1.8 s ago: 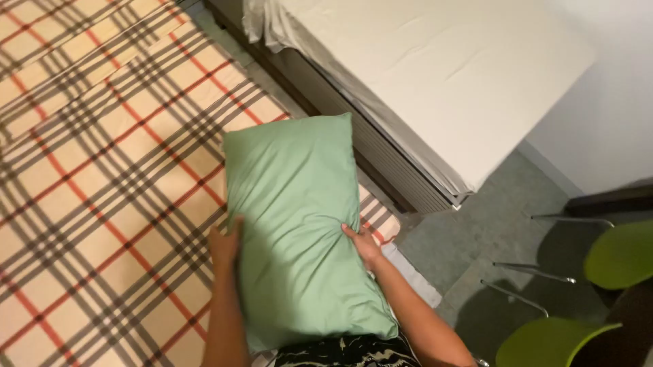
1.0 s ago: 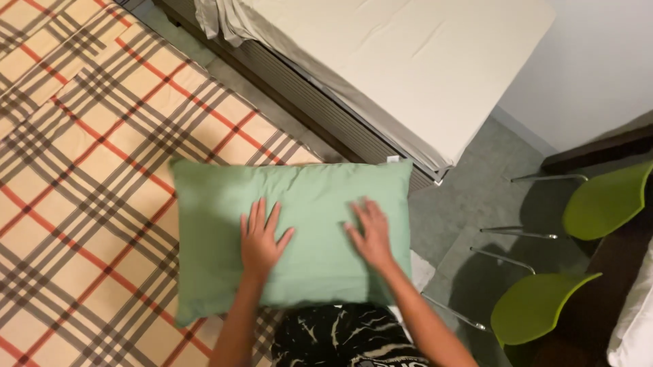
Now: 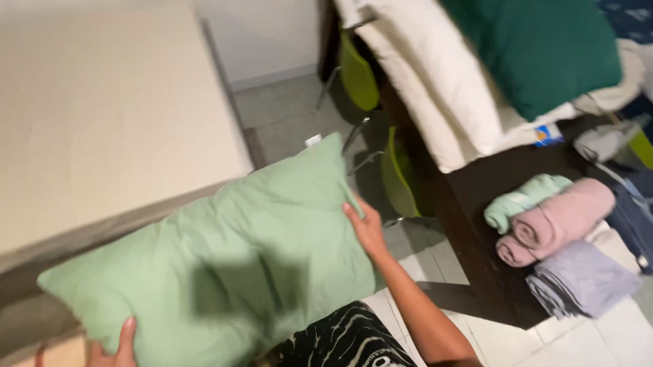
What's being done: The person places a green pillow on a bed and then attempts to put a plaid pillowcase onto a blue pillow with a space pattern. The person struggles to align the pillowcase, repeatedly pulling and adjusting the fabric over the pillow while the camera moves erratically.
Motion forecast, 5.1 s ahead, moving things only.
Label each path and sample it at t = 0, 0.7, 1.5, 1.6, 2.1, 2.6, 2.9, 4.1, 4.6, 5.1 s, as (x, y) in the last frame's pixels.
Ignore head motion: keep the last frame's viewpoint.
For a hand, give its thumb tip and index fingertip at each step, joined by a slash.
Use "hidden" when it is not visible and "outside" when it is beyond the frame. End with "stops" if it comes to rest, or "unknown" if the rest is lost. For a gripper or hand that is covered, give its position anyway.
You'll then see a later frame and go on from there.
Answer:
light green pillow: (225, 270) (310, 181) (282, 114) (280, 107) (287, 45) outside outside outside outside hidden
left hand: (129, 320)/(104, 317) (273, 140)/(252, 144) (208, 42)/(199, 54) (200, 42)/(192, 56) outside outside outside outside outside (330, 54)/(351, 67)
right hand: (345, 206)/(349, 192) (478, 146)/(482, 138) outside outside outside outside outside outside outside/(389, 2) (325, 67)/(331, 88)

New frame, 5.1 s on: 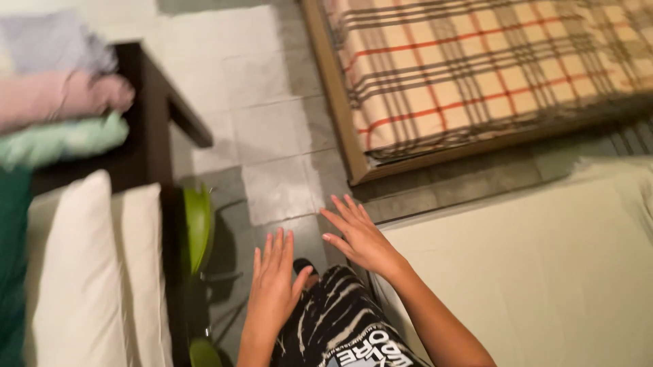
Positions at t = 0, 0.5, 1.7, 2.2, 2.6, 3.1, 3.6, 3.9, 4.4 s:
left hand: (309, 270)/(289, 235) (321, 197)/(318, 162) (468, 124)/(471, 100) (506, 111)/(506, 90) (525, 111)/(529, 91) (612, 120)/(624, 101) outside outside (637, 49)/(619, 38)
right hand: (325, 238)/(320, 211) (347, 179)/(352, 159) (501, 104)/(504, 95) (543, 92)/(546, 85) (575, 96)/(578, 93) outside outside outside outside/(646, 36)

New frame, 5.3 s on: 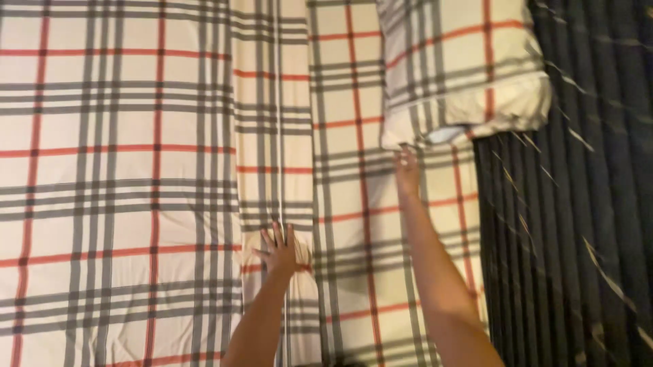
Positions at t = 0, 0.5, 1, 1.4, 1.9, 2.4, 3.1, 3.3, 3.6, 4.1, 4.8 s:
plaid pillowcase: (461, 63) (464, 37) (342, 192) (315, 219) (279, 260) (277, 265) (158, 299) (125, 336) (118, 346) (170, 333) (181, 311)
left hand: (306, 268)/(289, 225) (309, 267)/(292, 224) (249, 336)/(236, 312) outside outside outside outside outside outside outside outside
right hand: (394, 154)/(402, 147) (405, 122)/(408, 124) (257, 359)/(256, 358) outside outside outside outside outside outside outside outside

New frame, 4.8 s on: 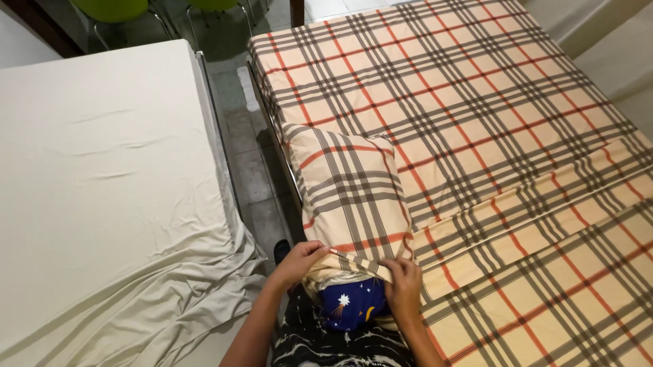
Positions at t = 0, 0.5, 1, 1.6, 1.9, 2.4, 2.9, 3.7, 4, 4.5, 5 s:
plaid pillowcase: (352, 202) (352, 207) (337, 207) (372, 203) (383, 203) (378, 205) (377, 206) (375, 203) (364, 192) (344, 194) (349, 196)
blue space-pattern pillow: (353, 303) (357, 301) (302, 327) (344, 292) (344, 294) (352, 296) (325, 297) (340, 295) (340, 307) (315, 291) (325, 292)
left hand: (329, 248)/(325, 261) (325, 244)/(324, 252) (278, 253)/(276, 239) (353, 262)/(349, 250) (354, 254)/(350, 248) (377, 261)/(379, 257) (345, 250)/(332, 259) (373, 256)/(367, 247) (377, 262)/(368, 258) (299, 234)/(298, 241) (310, 227)/(304, 233)
right hand: (393, 277)/(384, 258) (419, 289)/(414, 284) (382, 324)/(374, 319) (379, 264)/(368, 260) (406, 280)/(399, 278) (410, 253)/(392, 266) (377, 296)/(374, 276) (426, 273)/(411, 281) (410, 270)/(410, 246) (350, 230)/(351, 250) (373, 263)/(369, 239)

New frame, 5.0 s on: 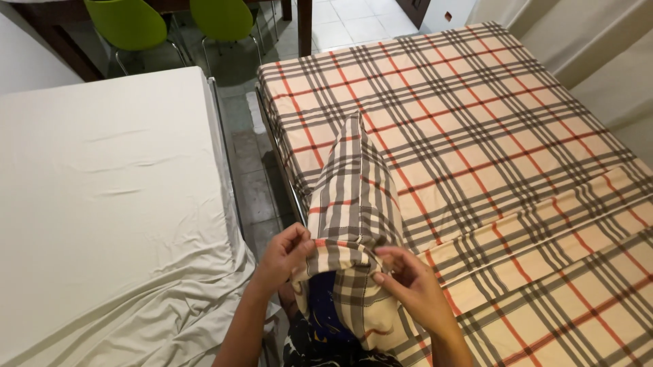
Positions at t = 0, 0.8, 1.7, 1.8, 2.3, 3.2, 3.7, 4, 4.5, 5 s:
plaid pillowcase: (352, 214) (348, 209) (345, 205) (344, 206) (344, 204) (346, 204) (341, 208) (343, 206) (335, 193) (337, 194)
blue space-pattern pillow: (326, 308) (318, 317) (317, 323) (316, 324) (315, 318) (320, 318) (314, 322) (318, 310) (340, 296) (333, 298)
left hand: (314, 243)/(307, 249) (341, 260)/(333, 253) (344, 265)/(344, 257) (342, 267)/(335, 262) (342, 250)/(317, 253) (355, 239)/(327, 248) (322, 224)/(308, 240) (311, 213)/(301, 230) (339, 254)/(327, 241) (309, 234)/(314, 217)
right hand: (375, 280)/(371, 256) (349, 295)/(357, 260) (369, 282)/(356, 275) (370, 278)/(356, 269) (350, 292)/(358, 260) (352, 281)/(355, 280) (337, 302)/(346, 272) (366, 273)/(360, 265) (359, 253)/(367, 220) (362, 270)/(355, 243)

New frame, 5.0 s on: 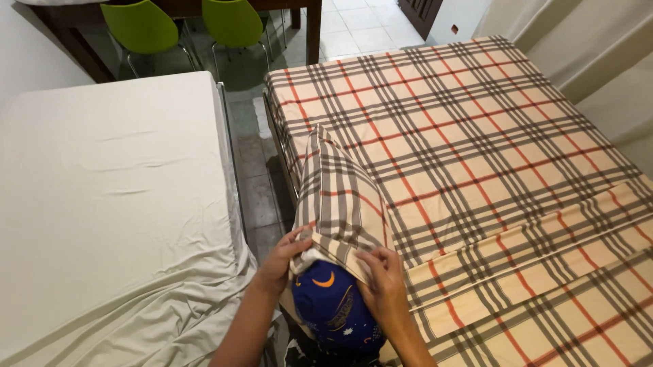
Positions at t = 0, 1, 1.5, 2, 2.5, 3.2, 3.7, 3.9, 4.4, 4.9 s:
plaid pillowcase: (342, 204) (326, 195) (322, 144) (337, 185) (355, 191) (362, 192) (358, 197) (353, 197) (350, 204) (356, 202)
blue space-pattern pillow: (335, 308) (336, 255) (329, 224) (371, 258) (385, 273) (387, 270) (383, 268) (378, 271) (372, 281) (402, 258)
left hand: (313, 243)/(319, 226) (294, 239)/(291, 247) (280, 192)/(278, 202) (312, 254)/(314, 245) (340, 249)/(332, 240) (363, 239)/(350, 226) (335, 263)/(327, 247) (332, 265)/(322, 255) (318, 272)/(315, 270) (341, 261)/(345, 255)
right hand: (364, 281)/(359, 253) (403, 203)/(398, 193) (403, 159)/(393, 154) (382, 196)/(374, 193) (406, 213)/(397, 216) (391, 211)/(380, 217) (402, 217)/(396, 218) (395, 216)/(387, 216) (415, 233)/(412, 235) (419, 195)/(419, 198)

